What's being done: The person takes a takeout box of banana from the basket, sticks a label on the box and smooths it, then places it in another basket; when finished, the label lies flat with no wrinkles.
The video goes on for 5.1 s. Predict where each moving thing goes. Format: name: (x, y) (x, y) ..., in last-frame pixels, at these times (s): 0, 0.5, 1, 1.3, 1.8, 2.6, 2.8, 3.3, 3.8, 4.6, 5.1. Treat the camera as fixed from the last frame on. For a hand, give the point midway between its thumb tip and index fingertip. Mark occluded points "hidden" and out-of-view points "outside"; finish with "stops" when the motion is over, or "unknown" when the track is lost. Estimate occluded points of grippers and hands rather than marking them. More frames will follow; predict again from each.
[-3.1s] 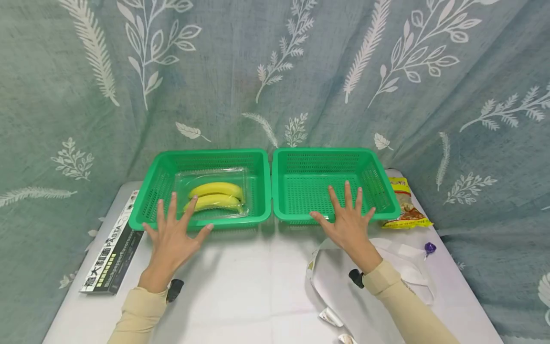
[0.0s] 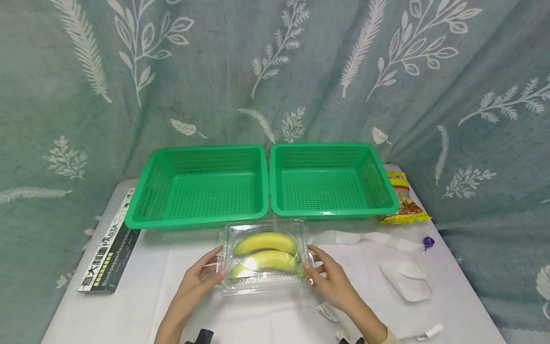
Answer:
white banana sticker label: (327, 312) (327, 312) (327, 312) (327, 312) (327, 307) (329, 310) (326, 310) (331, 308) (311, 293) (275, 267) (271, 255)
left hand: (215, 256) (214, 256) (203, 258) (266, 292) (312, 295) (312, 300) (312, 300) (314, 301) (313, 303) (263, 265) (256, 252)
right hand: (293, 254) (293, 254) (310, 266) (320, 306) (319, 311) (324, 305) (321, 306) (324, 307) (313, 326) (268, 261) (261, 242)

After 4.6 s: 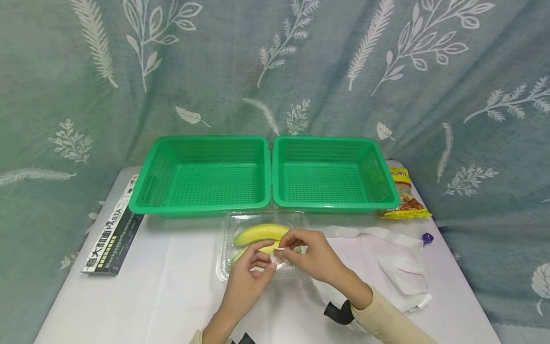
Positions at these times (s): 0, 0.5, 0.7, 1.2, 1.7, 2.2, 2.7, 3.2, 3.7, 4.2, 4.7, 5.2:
white banana sticker label: (277, 256) (272, 245) (270, 241) stops
left hand: (265, 254) (258, 242) (259, 244) (260, 245) (260, 247) (262, 247) (259, 243) (258, 239) (258, 237) (251, 234) (214, 240) (215, 242)
right hand: (269, 251) (263, 232) (260, 230) (260, 231) (259, 232) (259, 232) (258, 227) (261, 241) (265, 263) (271, 261) (294, 241) (294, 242)

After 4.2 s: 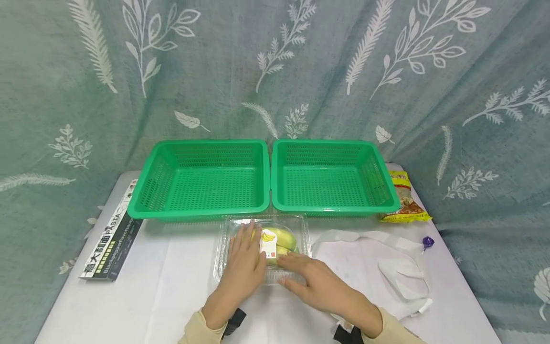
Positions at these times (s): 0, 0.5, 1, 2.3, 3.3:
clear plastic box of bananas: (263, 249) (263, 250) (264, 249) (309, 181) (323, 181)
white banana sticker label: (268, 245) (268, 245) (267, 244) (313, 177) (327, 176)
left hand: (250, 238) (212, 244) (214, 246) (256, 176) (289, 174)
right hand: (269, 265) (293, 245) (293, 246) (344, 187) (346, 177)

